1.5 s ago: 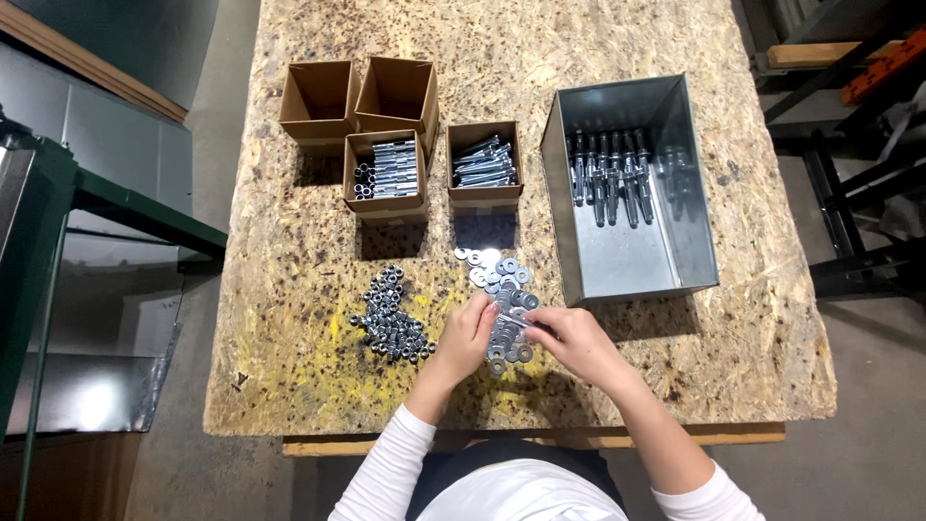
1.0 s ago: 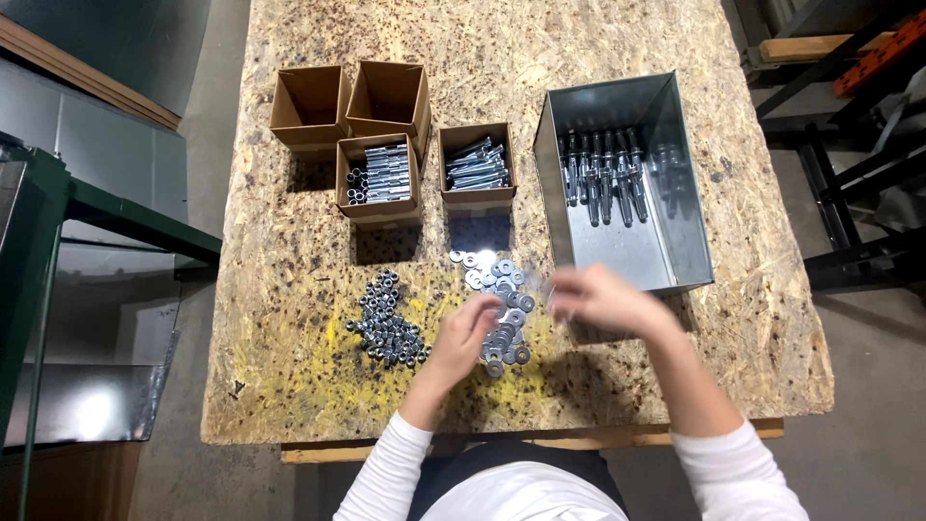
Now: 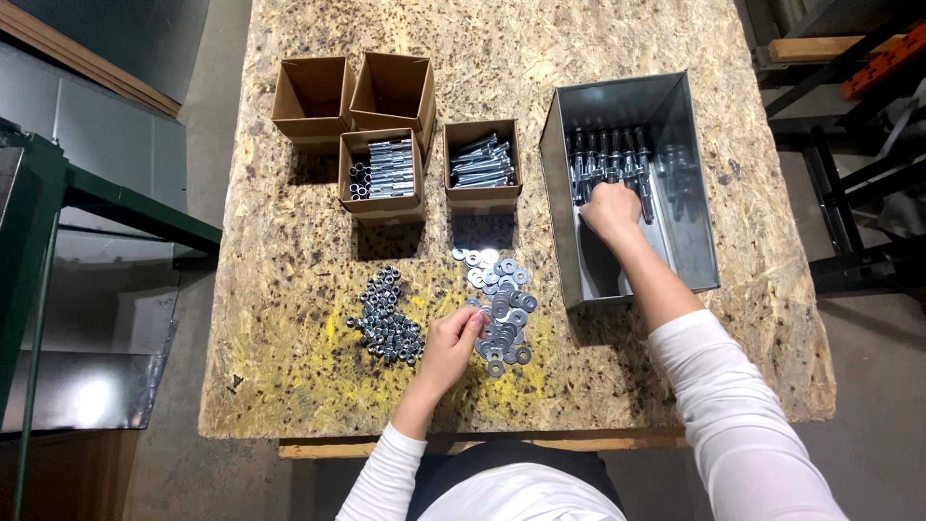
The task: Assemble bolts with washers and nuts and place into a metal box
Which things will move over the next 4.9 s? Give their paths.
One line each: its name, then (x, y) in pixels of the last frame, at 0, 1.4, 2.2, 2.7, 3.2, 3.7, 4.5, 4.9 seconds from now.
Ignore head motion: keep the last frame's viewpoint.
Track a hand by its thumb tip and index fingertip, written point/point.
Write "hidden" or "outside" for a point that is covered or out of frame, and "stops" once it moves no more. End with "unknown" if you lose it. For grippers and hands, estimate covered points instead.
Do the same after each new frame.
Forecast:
long steel bolt: hidden (494, 167) (501, 314) (504, 308) (509, 310) (513, 293) (505, 316) (510, 313)
steel anchor sleeve: hidden hidden hidden hidden (386, 180) (470, 267) (497, 316) (510, 313)
left hand: (481, 317)/(489, 326) (474, 318)/(462, 306) (465, 304)/(461, 301) (393, 193)/(379, 186) (399, 185)/(387, 189) (472, 279)/(475, 265) (508, 330)/(511, 311) (472, 311)/(465, 296)
right hand: (590, 207)/(600, 207) (520, 180)/(526, 180) (517, 335)/(509, 331) (520, 331)/(513, 327) (523, 334)/(514, 327) (531, 317)/(527, 307) (516, 318)/(505, 308) (532, 322)/(520, 315)

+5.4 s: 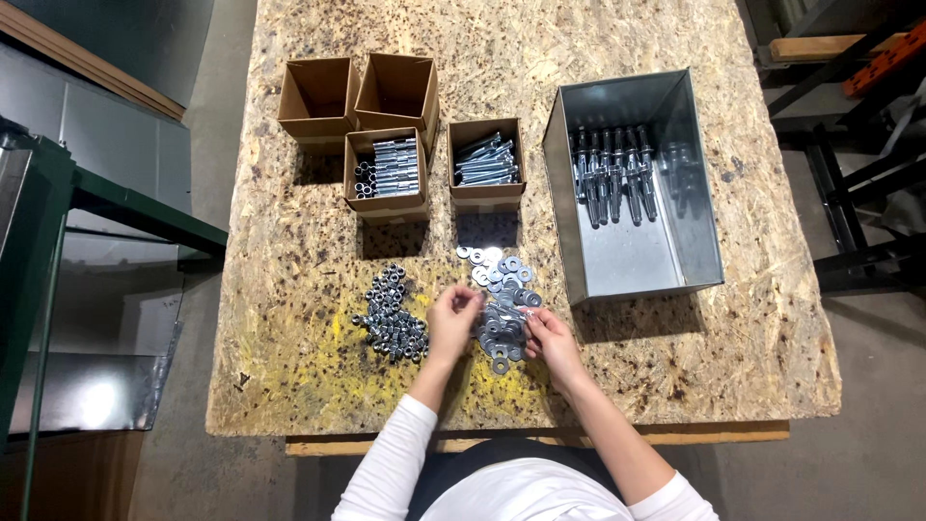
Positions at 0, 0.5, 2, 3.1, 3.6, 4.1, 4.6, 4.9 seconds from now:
flat steel washer: (472, 297) (474, 301) (499, 302) hidden (504, 298) stops
left hand: (484, 303)/(479, 301) (473, 303)/(476, 301) (498, 293)/(490, 314) (507, 307)/(510, 303) (505, 300)/(506, 284) (503, 302)/(506, 295) (503, 297)/(504, 293) (499, 294)/(499, 285)

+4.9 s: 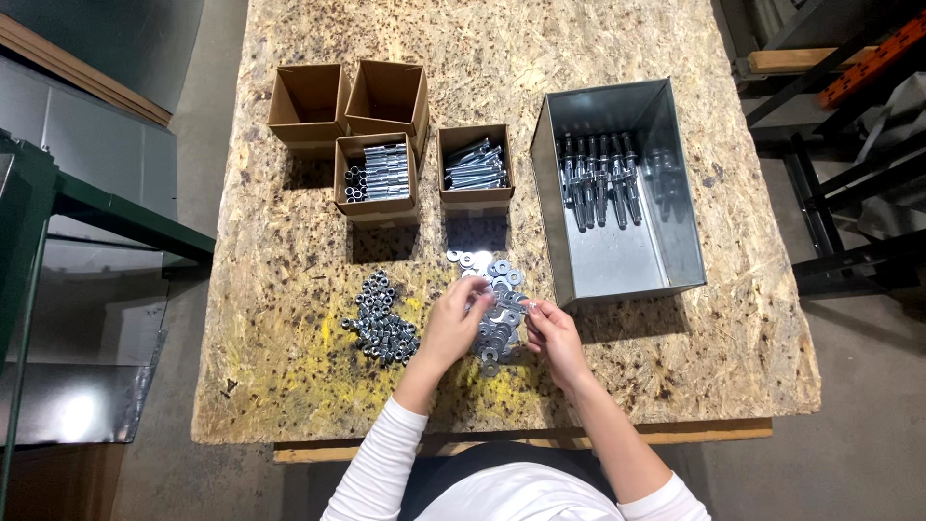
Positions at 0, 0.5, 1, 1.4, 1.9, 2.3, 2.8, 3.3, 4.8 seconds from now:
long steel bolt: (509, 305) (508, 309) (521, 324) (640, 183) (644, 169) (647, 173) (641, 200) stops
steel anchor sleeve: (511, 305) (508, 309) (520, 324) hidden hidden hidden (641, 205) stops
steel hex nut: (491, 298) (490, 303) (507, 312) hidden hidden hidden hidden hidden hidden
long steel bolt: hidden hidden hidden hidden hidden hidden hidden (482, 161) (510, 290)
left hand: (491, 296)/(491, 287) (491, 299)/(486, 318) (506, 304)/(499, 320) (496, 301)/(497, 313) (493, 312)/(493, 321) (491, 312)/(492, 324) (474, 307)/(476, 306) (454, 307)/(456, 310) (357, 199)/(366, 196)
right hand: (531, 310)/(520, 305) (528, 311)/(515, 309) (529, 340)/(526, 326) (632, 209)/(647, 207) (642, 193)/(640, 196) (641, 203)/(638, 209) (528, 230)/(528, 228) (493, 186)/(495, 176) (532, 307)/(520, 297)

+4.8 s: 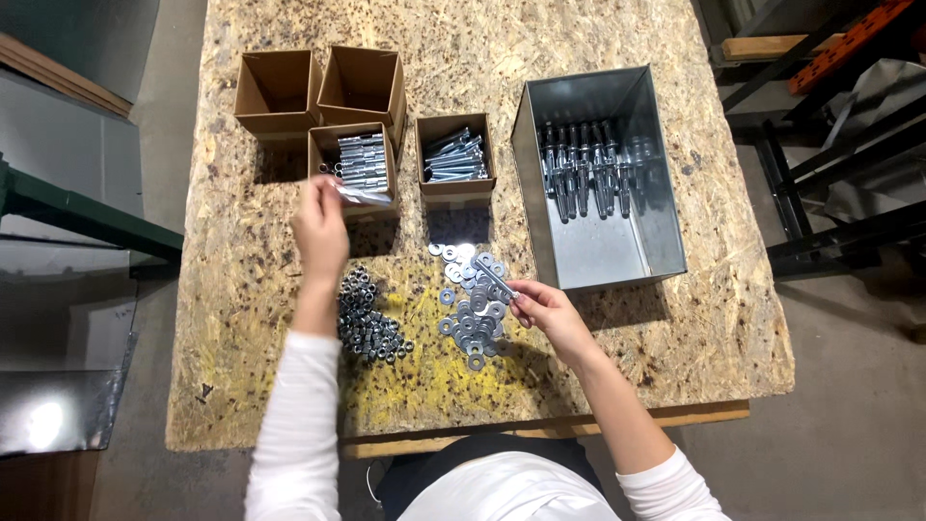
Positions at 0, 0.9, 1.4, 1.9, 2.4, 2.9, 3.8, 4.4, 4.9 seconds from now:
long steel bolt: (495, 281) (490, 292) (490, 304) (492, 303) (491, 304) (486, 306) (487, 303) (486, 303) (478, 308)
steel anchor sleeve: (362, 195) (444, 281) (483, 304) (492, 303) (491, 304) (488, 306) (487, 303) (486, 303) (479, 308)
flat steel washer: (447, 297) (447, 297) (447, 297) (448, 297) (445, 299) (462, 302) (474, 302) (472, 302) (463, 307)
left hand: (333, 190)/(344, 187) (416, 284)/(418, 279) (468, 313)/(469, 300) (449, 306)/(442, 291) (449, 304)/(437, 296) (462, 305)/(458, 300) (411, 352)/(407, 344) (423, 356)/(417, 340) (441, 311)/(440, 305)
right hand: (517, 298)/(505, 288) (515, 307)/(503, 295) (503, 305)/(487, 291) (520, 305)/(508, 301) (516, 307)/(505, 302) (507, 308)/(494, 300) (509, 305)/(496, 299) (505, 306)/(492, 299) (498, 311)/(484, 306)

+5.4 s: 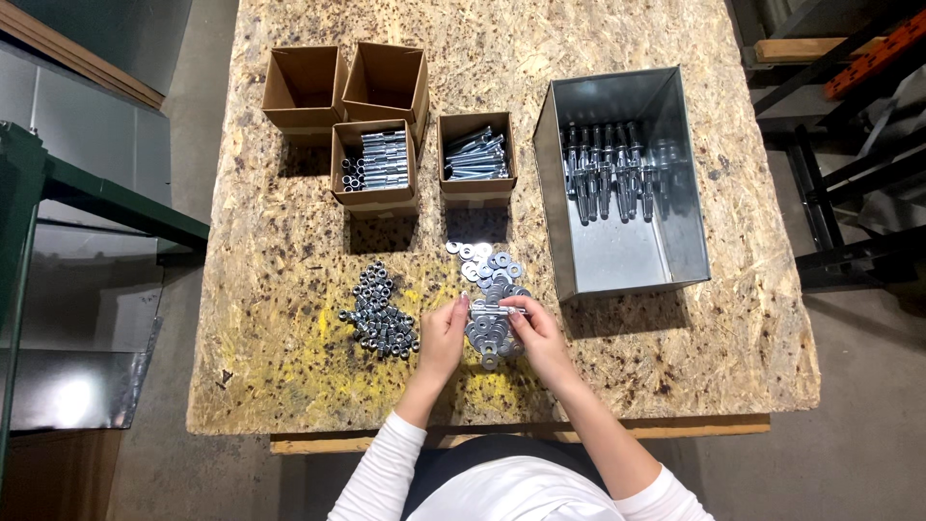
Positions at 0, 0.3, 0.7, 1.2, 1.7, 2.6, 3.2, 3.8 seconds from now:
left hand: (467, 301)/(467, 334) (465, 295)/(457, 329) (477, 299)/(452, 330) (469, 303)/(467, 329) (469, 299)/(475, 314) (466, 299)/(478, 315) (483, 308)/(488, 291) (481, 300)/(482, 300)

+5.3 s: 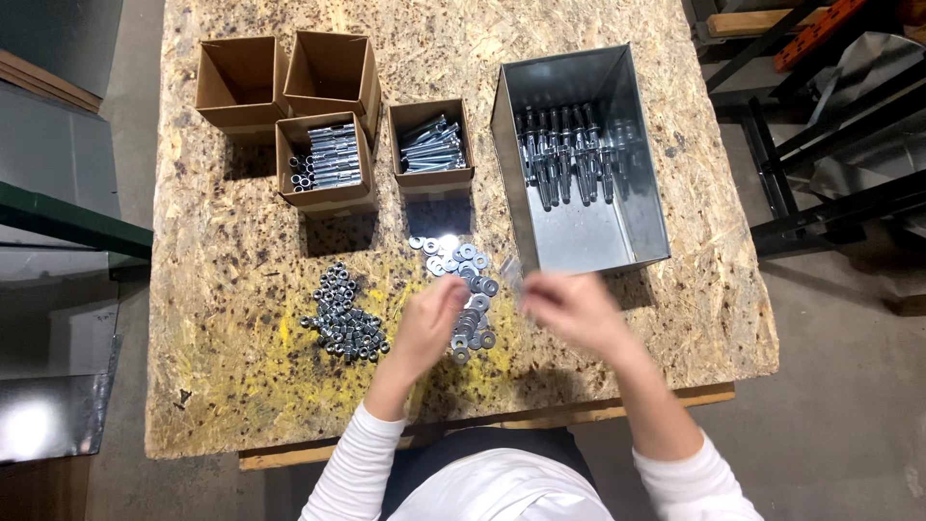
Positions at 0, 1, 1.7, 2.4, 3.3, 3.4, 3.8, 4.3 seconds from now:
long steel bolt: (514, 282) (554, 159) hidden hidden hidden hidden hidden hidden
long steel bolt: hidden hidden (433, 133) (465, 177) (453, 299) (456, 297) (466, 294) (470, 293)
flat steel washer: hidden (428, 322) (428, 322) (430, 318) (405, 300) stops
left hand: (461, 286)/(472, 300) (385, 309)/(396, 329) (398, 321)/(397, 316) (431, 330)/(423, 326) (411, 300)/(408, 302) (408, 296)/(403, 297) (335, 190)/(331, 191) (289, 161)/(296, 164)
right hand: (525, 305)/(514, 298) (531, 188)/(548, 188) (457, 140)/(452, 138) (482, 189)/(480, 190) (469, 318)/(461, 311) (471, 318)/(463, 309) (480, 314)/(472, 305) (484, 315)/(476, 304)

